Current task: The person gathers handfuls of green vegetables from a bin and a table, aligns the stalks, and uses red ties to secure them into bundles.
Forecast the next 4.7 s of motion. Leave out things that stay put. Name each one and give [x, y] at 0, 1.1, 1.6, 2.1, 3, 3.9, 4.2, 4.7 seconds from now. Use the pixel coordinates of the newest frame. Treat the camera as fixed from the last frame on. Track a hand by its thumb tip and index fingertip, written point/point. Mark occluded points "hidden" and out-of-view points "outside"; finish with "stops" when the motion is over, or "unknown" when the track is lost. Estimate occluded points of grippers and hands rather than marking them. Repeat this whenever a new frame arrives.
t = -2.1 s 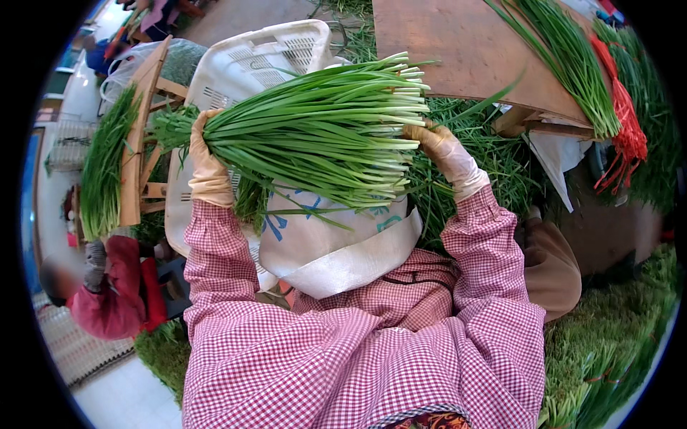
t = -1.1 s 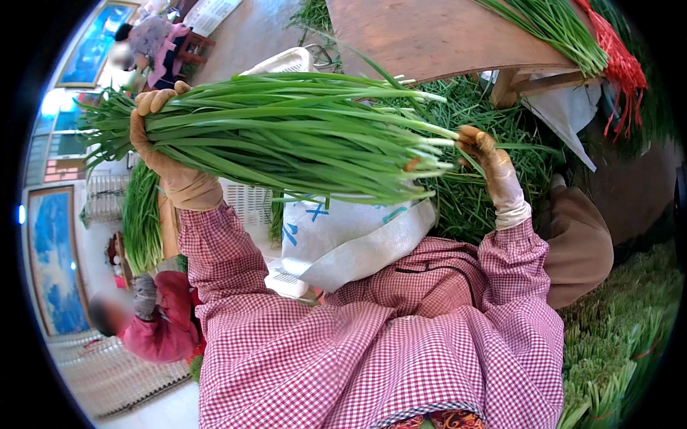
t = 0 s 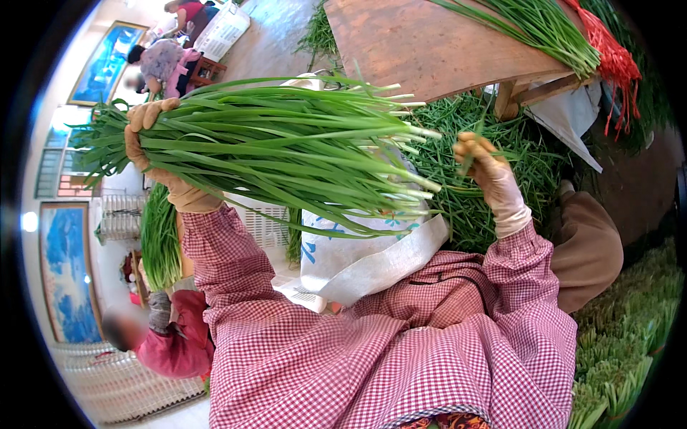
large bunch of trimmed chives: [263, 142] [281, 135] [277, 134] [272, 122] [269, 98] [249, 67] [254, 52] [296, 24]
left hand: [130, 131]/[134, 133] [149, 98]/[156, 91] [154, 90]/[159, 86] [135, 74]/[145, 68] [133, 62]/[147, 52] [126, 49]/[134, 35] [102, 50]/[115, 39] unknown
right hand: [474, 145]/[462, 143] [433, 135]/[409, 135] [418, 193]/[397, 167] [433, 153]/[413, 139] [449, 94]/[435, 124] [474, 172]/[478, 168] [415, 105]/[413, 90] [473, 160]/[468, 171]

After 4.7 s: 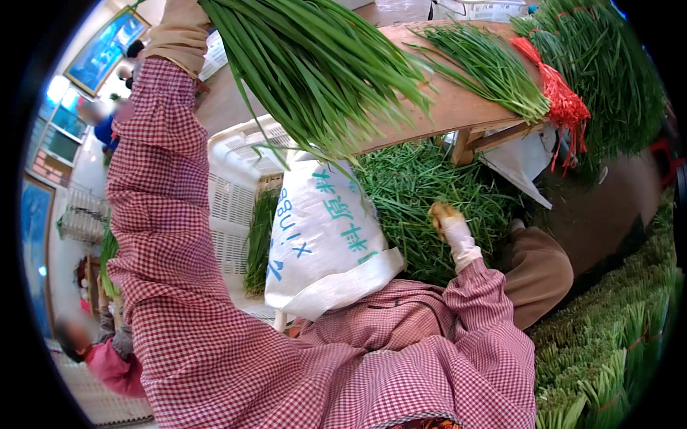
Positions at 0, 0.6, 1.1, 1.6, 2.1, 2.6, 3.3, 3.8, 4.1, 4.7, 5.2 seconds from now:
large bunch of trimmed chives: [301, 59] [310, 60] [321, 66] [336, 61] [342, 64] [355, 63] [358, 53] [362, 44] [354, 46] [366, 43] [316, 38]
right hand: [429, 195]/[424, 206] [436, 187]/[443, 185] [438, 110]/[430, 107] [450, 169]/[444, 172] [453, 107]/[438, 90] [429, 191]/[428, 181] [390, 202]/[378, 192] [366, 151]/[330, 146] [426, 201]/[425, 217] [306, 147]/[294, 137] [430, 248]/[438, 242]

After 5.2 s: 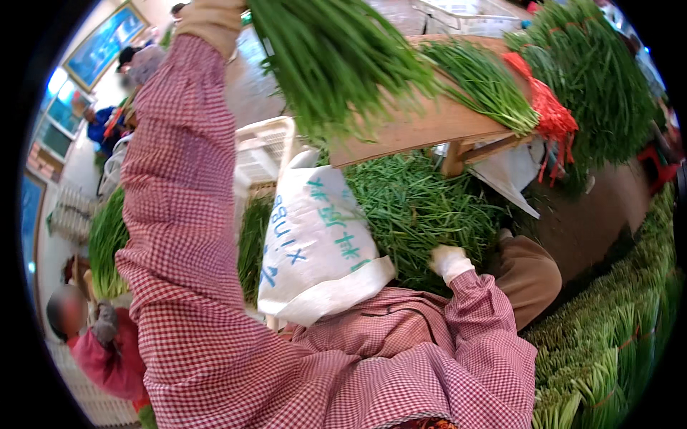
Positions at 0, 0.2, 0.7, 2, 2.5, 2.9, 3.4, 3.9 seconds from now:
large bunch of trimmed chives: [327, 48] [342, 52] [362, 90] [378, 101] [377, 70] stops
small bunch of trimmed chives: [485, 82] [485, 82] [485, 82] [485, 82] [485, 82] [477, 67] [472, 64] [448, 91]
left hand: outside outside outside [346, 31]/[346, 38] [436, 78]/[454, 62] [447, 100]/[460, 94] [444, 85]/[450, 73] [225, 243]/[221, 241]
right hand: [423, 259]/[430, 253] [456, 240]/[463, 231] [457, 225]/[457, 223] [428, 250]/[434, 246] [476, 139]/[481, 118] [468, 108]/[474, 81] [488, 87]/[496, 70] [395, 226]/[394, 231]

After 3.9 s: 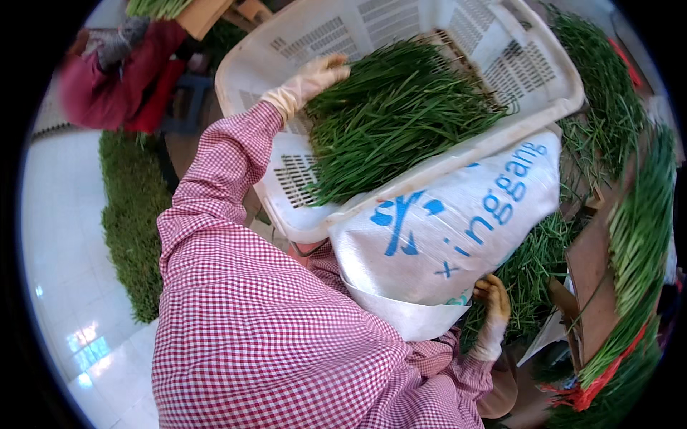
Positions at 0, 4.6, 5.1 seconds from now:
large bunch of untrimmed chives: [392, 102] [378, 114] [374, 102]
left hand: [353, 73]/[346, 57] [339, 153]/[334, 142] [330, 125]/[330, 127]

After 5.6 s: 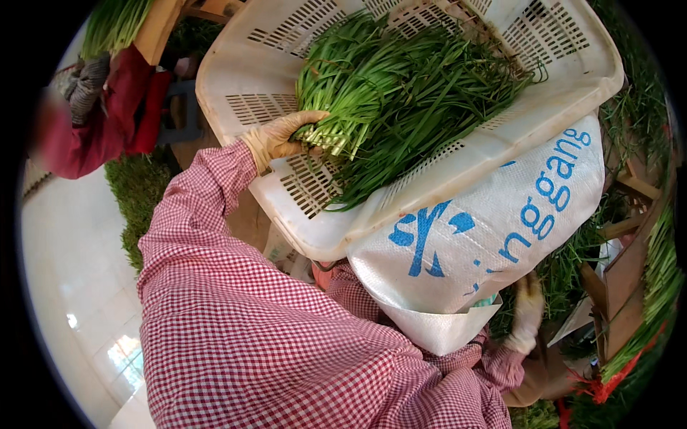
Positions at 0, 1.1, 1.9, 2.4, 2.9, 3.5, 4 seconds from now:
large bunch of untrimmed chives: [354, 91] [367, 78] [505, 412] [499, 329] [482, 306] [471, 271] [473, 245]
left hand: [328, 109]/[337, 117] [375, 161]/[363, 124] [434, 370]/[463, 340] [482, 354]/[497, 338] [444, 354]/[449, 348] [474, 346]/[484, 333] [467, 417]/[509, 388]
right hand: [534, 287]/[533, 277] [375, 101]/[373, 124] [477, 408]/[568, 348] [507, 370]/[552, 327] [471, 333]/[512, 280] [448, 322]/[529, 285] [431, 311]/[497, 273]

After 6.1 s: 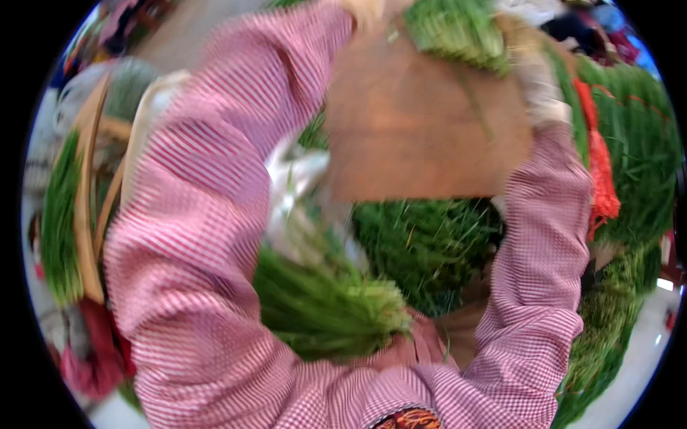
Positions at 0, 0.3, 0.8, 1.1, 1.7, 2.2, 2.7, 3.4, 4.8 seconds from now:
large bunch of trimmed chives: [451, 24] [446, 8] [446, 8] [446, 8] [446, 8] [446, 8] [446, 8] hidden hidden
large bunch of untrimmed chives: [311, 306] [311, 306] [262, 293] [248, 286] [243, 296] [232, 311] [272, 331] [504, 21] [529, 83]
left hand: outside [174, 363]/[215, 281] [254, 323]/[263, 298] [242, 323]/[255, 295] [236, 324]/[214, 304] [247, 334]/[231, 293] [322, 378]/[297, 310] [519, 45]/outside unknown
right hand: [490, 19]/[511, 4] [339, 273]/[346, 200] [312, 301]/[332, 234] [312, 337]/[321, 272] [295, 333]/[271, 266] [267, 347]/[238, 283] [306, 401]/[296, 273] [509, 98]/[524, 8] [577, 45]/outside

